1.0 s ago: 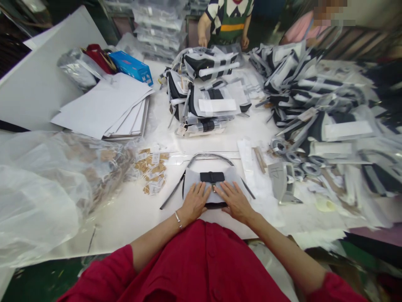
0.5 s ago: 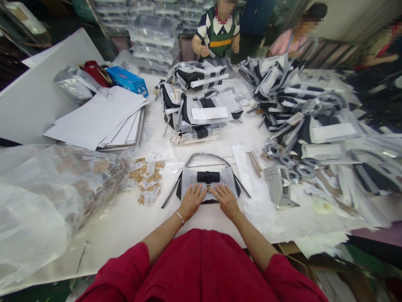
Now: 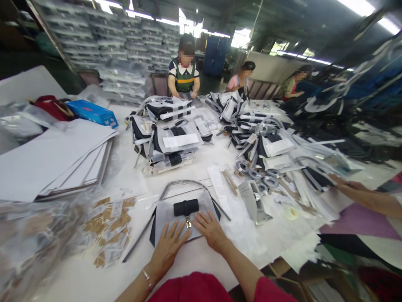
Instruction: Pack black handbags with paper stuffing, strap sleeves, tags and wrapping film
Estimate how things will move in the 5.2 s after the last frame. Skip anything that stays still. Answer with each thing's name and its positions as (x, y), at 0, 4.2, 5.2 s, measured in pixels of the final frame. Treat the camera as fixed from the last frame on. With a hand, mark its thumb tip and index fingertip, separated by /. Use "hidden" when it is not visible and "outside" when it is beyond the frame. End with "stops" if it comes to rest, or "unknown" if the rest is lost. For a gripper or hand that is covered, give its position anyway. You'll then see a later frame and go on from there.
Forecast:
left hand: (169, 241)/(190, 231) (179, 239)/(190, 227) (190, 250)/(191, 230)
right hand: (204, 228)/(193, 221) outside unknown

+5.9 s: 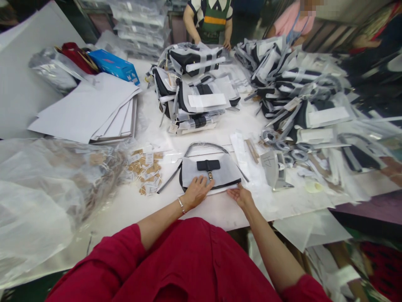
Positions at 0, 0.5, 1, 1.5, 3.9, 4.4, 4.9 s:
black handbag with wrapped flap and gold clasp: (209, 173) (209, 172) (205, 171) (204, 176) hidden (217, 172) (200, 175)
long white foam sheet: (221, 190) (218, 187) (215, 184) (219, 190) hidden hidden hidden
short white foam strip: hidden hidden hidden hidden outside outside (298, 206)
left hand: (206, 195)/(214, 181) (205, 186)/(212, 183) (199, 186)/(210, 174) (201, 189)/(212, 183) unknown
right hand: (236, 180)/(235, 184) (226, 187)/(224, 190) (219, 182)/(220, 179) (219, 190)/(216, 189) outside outside (341, 234)/(333, 229)

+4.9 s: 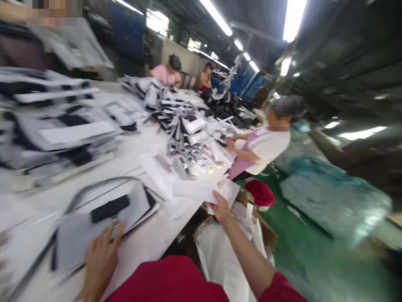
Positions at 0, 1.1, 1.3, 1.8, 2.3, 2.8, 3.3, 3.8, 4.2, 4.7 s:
black handbag with wrapped flap and gold clasp: (107, 223) (122, 218) (123, 220) (120, 217) stops
long white foam sheet: hidden hidden hidden hidden (121, 252) (121, 252) (121, 252) (116, 253) (113, 254) (116, 245)
short white foam strip: (195, 190) (98, 224) (108, 226) (106, 230) (111, 227) (110, 227) (112, 225) (114, 225) stops
left hand: (110, 248)/(124, 223) (115, 245)/(124, 226) (117, 245)/(126, 227) (114, 248)/(121, 230) (109, 256)/(115, 242) (107, 249)/(115, 231) (108, 244)/(113, 226) (111, 245)/(116, 230) (111, 242)/(118, 219) (112, 237)/(119, 221)
right hand: (215, 192)/(214, 191) (131, 208)/(123, 212) (141, 213)/(127, 220) (126, 228)/(112, 229) (130, 229)/(115, 229) (127, 234)/(113, 230) (127, 261)/(130, 263) (131, 233)/(133, 242) (128, 237)/(134, 240) (120, 236)/(129, 241)

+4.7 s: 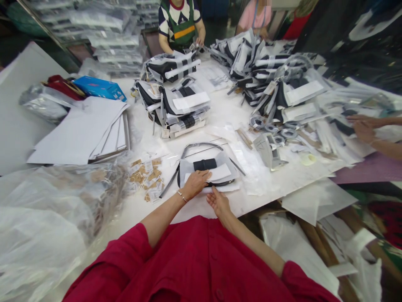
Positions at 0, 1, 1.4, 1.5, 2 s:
black handbag with wrapped flap and gold clasp: (206, 172) (205, 172) (204, 170) (203, 171) (198, 169)
short white foam strip: (209, 175) (207, 178) (205, 176) (204, 176) (199, 171)
left hand: (206, 183)/(211, 174) (206, 189)/(212, 180) (201, 187)/(210, 179) (199, 186)/(209, 178) (198, 184)/(206, 175)
right hand: (212, 185)/(216, 191) (215, 179)/(213, 183) (210, 179)/(211, 180) (209, 178)/(210, 179) (206, 175)/(205, 178)

